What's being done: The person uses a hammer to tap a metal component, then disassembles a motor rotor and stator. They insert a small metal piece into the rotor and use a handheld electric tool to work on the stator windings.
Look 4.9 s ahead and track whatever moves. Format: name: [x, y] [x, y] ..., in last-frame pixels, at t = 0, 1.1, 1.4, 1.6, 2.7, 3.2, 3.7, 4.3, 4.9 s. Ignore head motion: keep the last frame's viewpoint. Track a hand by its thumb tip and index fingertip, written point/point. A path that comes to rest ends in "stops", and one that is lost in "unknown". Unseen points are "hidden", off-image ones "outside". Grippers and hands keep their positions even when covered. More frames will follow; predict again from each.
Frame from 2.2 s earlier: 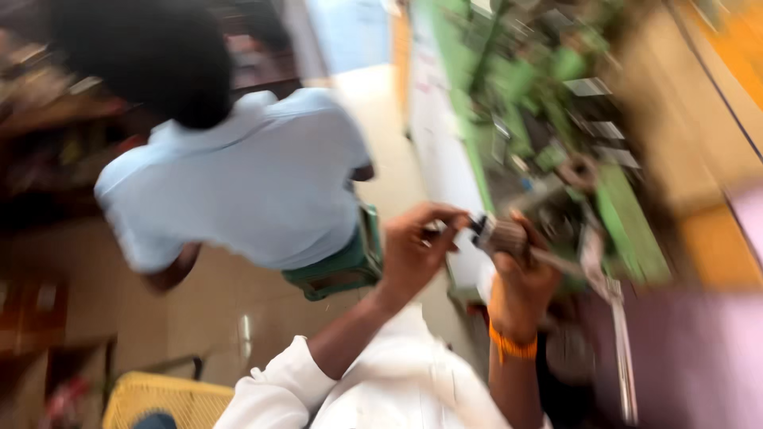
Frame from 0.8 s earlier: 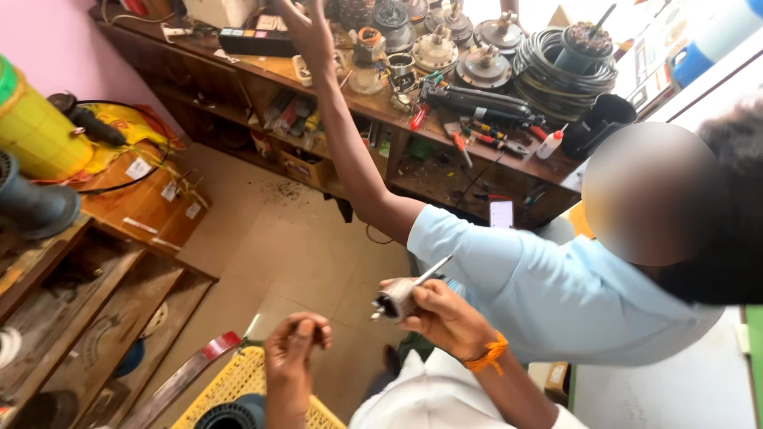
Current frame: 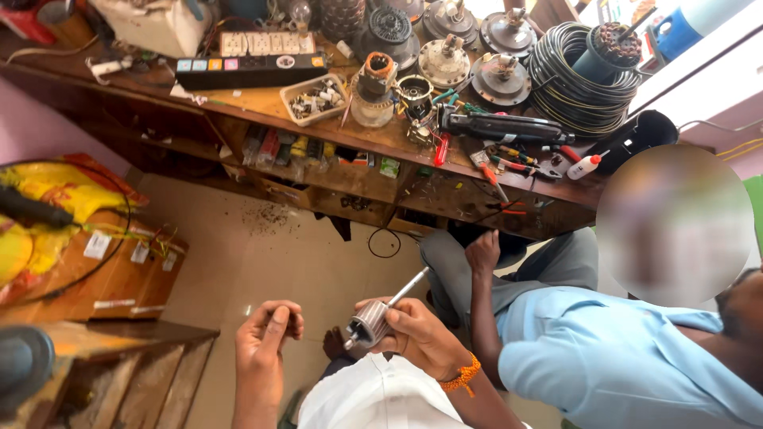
metal rotor with long shaft: [371, 322] [358, 105] [358, 84] [337, 68] [389, 66] [372, 55] [418, 76] [449, 133] [418, 126]
square stator with copper windings: [377, 74] [377, 74] [377, 74] [377, 74] [377, 74] [377, 74] [377, 74] [384, 57] [393, 73]
left hand: [284, 311]/[298, 314] [307, 97]/[313, 107] [318, 82]/[324, 90] [308, 67]/[315, 74] [318, 62]/[326, 69] [337, 68]/[341, 57] [360, 85]/[367, 33] [381, 61]/[382, 47] [387, 51]/[389, 70]
right hand: [390, 310]/[359, 309] [373, 90]/[347, 106] [373, 66]/[349, 85] [350, 51]/[338, 71] [398, 59]/[391, 66] [382, 46]/[371, 56] [437, 61]/[423, 66] [471, 127]/[454, 120] [436, 119]/[418, 128]

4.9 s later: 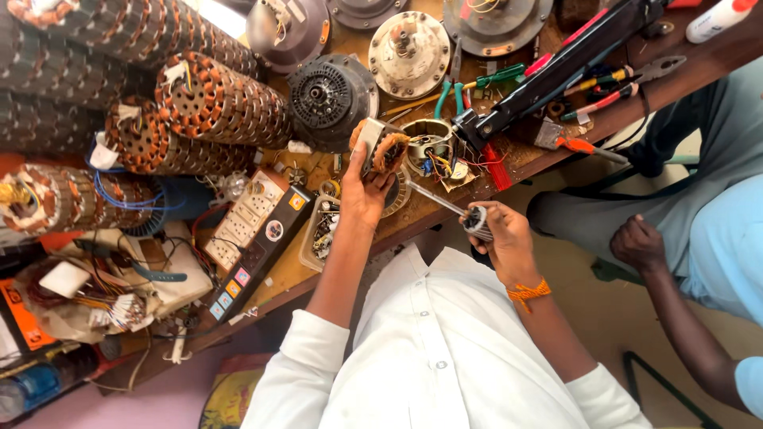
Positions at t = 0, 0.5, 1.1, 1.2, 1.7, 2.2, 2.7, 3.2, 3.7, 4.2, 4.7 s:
metal rotor with long shaft: [476, 220] [462, 188] [439, 183] [435, 182] [431, 177] [421, 175] [430, 175] [431, 176] [429, 173] [433, 149] [468, 161]
square stator with copper windings: [381, 149] [388, 152] [401, 159] [405, 159] [409, 160] [406, 164] [406, 163] [415, 164] [412, 159] [433, 168] [449, 168]
left hand: [359, 147]/[371, 142] [375, 153]/[382, 148] [392, 163]/[391, 149] [395, 163]/[394, 148] [399, 166]/[396, 151] [396, 166]/[393, 150] [396, 166]/[394, 154] [405, 168]/[401, 151] [403, 169]/[399, 149] [430, 183]/[423, 147] [460, 194]/[443, 125]
right hand: [496, 207]/[472, 209] [473, 176]/[456, 180] [450, 189]/[446, 172] [446, 188]/[443, 172] [438, 184]/[440, 169] [430, 191]/[439, 165] [456, 184]/[454, 169] [444, 190]/[448, 180] [450, 184]/[446, 178] [455, 129]/[424, 126] [470, 197]/[437, 125]

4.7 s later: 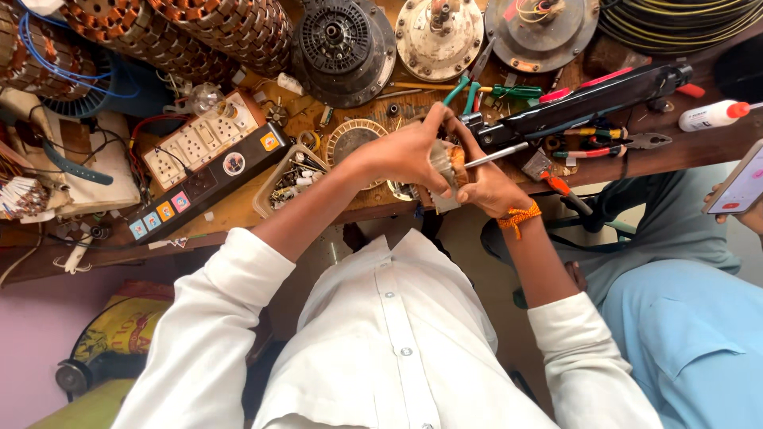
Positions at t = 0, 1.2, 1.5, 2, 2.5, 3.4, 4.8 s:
metal rotor with long shaft: [467, 164] [436, 165] [463, 179] [466, 175] [459, 171] [446, 174] [459, 173]
square stator with copper windings: [446, 164] [454, 166] [437, 174] [446, 173] [447, 169] [462, 172] [479, 172]
round metal motor end cover: [472, 154] [472, 154] [472, 154] [472, 154] [472, 154] [472, 154] [384, 181]
left hand: [448, 194]/[456, 119] [411, 163]/[415, 153] [409, 172]/[413, 168] [417, 173]/[420, 165] [409, 173]/[413, 162] [382, 178]/[392, 175] [415, 227]/[406, 148]
right hand: [460, 201]/[447, 116] [470, 171]/[486, 118] [437, 203]/[486, 120] [465, 179]/[475, 138] [464, 179]/[473, 137] [494, 177]/[485, 145] [518, 180]/[508, 141]

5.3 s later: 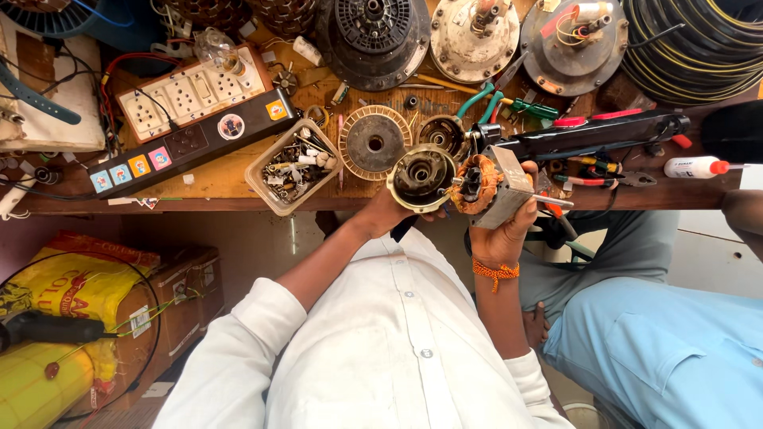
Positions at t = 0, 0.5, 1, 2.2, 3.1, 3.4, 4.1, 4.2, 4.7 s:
metal rotor with long shaft: [475, 185] [470, 185] [469, 190] [503, 197] [502, 202] [494, 197] [485, 195] [480, 193] [472, 189]
square stator with copper windings: [495, 187] [490, 188] [479, 191] [487, 191] [486, 194] [477, 190] [467, 189] [462, 188] [456, 185]
round metal motor end cover: [422, 178] [425, 170] [428, 173] [430, 166] [449, 173] [415, 170] [435, 180] [432, 179] [423, 176]
left hand: [431, 206]/[440, 188] [445, 204]/[439, 179] [426, 210]/[425, 150] [418, 198]/[432, 177] [427, 206]/[430, 151] [399, 197]/[409, 169] [415, 209]/[440, 152] [414, 204]/[437, 152] [419, 187]/[428, 158]
right hand: [533, 204]/[523, 164] [528, 205]/[520, 164] [507, 206]/[507, 168] [511, 207]/[508, 171] [504, 213]/[500, 175] [490, 207]/[511, 175] [483, 198]/[495, 167] [474, 197]/[489, 166] [469, 189]/[483, 161]

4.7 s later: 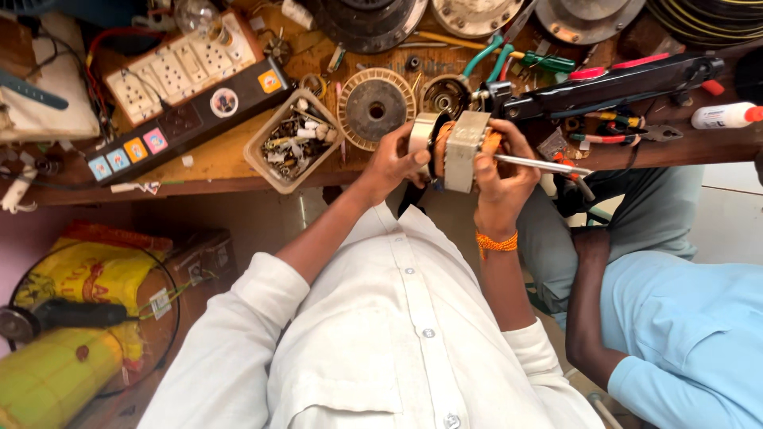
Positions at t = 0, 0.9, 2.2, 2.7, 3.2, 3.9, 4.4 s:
metal rotor with long shaft: [483, 155] [477, 142] [384, 106] [384, 104] [393, 103] [354, 110] [352, 111]
square stator with copper windings: [465, 151] [456, 140] [376, 110] [381, 105] [388, 105] stops
round metal motor end cover: [428, 144] [420, 135] [360, 119] stops
left hand: [425, 156]/[433, 124] [422, 152]/[433, 134] [348, 126]/[346, 103] [399, 147]/[338, 92] [393, 151]/[361, 76] [381, 153]/[356, 80] [386, 153]/[357, 87]
right hand: [479, 155]/[494, 123] [462, 148]/[486, 104] [366, 132]/[371, 71] [366, 144]/[398, 71] [382, 116]/[386, 71] [378, 102]/[392, 92] [374, 97]/[389, 93]

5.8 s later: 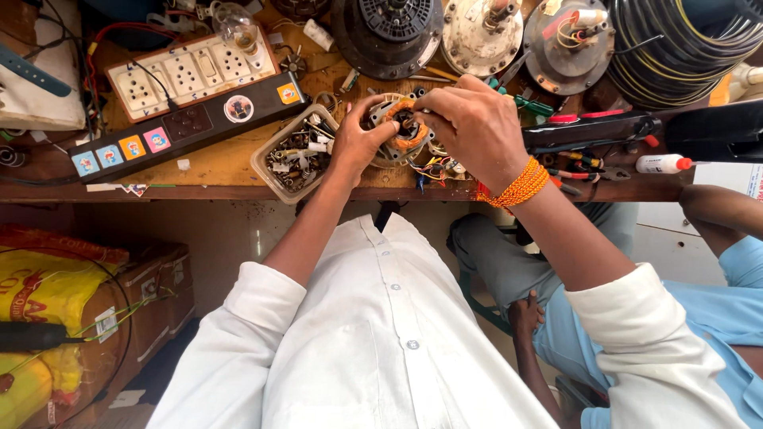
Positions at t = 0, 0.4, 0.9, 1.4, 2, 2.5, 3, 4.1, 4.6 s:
metal rotor with long shaft: [408, 125] [407, 125] [400, 124] [404, 120] [414, 117] [412, 113] [409, 118] [388, 124] [402, 120]
left hand: [395, 127]/[385, 96] [403, 164]/[375, 89] [409, 167]/[382, 97] [402, 176]/[388, 96] [412, 157]/[391, 99] [411, 165]/[385, 92] [411, 164]/[376, 100] [408, 159]/[378, 100] [402, 158]/[375, 102]
right hand: [418, 117]/[422, 107] [434, 123]/[430, 110] [418, 123]/[442, 106] [442, 123]/[431, 103] [429, 118]/[445, 106] [442, 119]/[434, 102] [425, 127]/[439, 119] [416, 129]/[424, 111] [422, 122]/[430, 113]

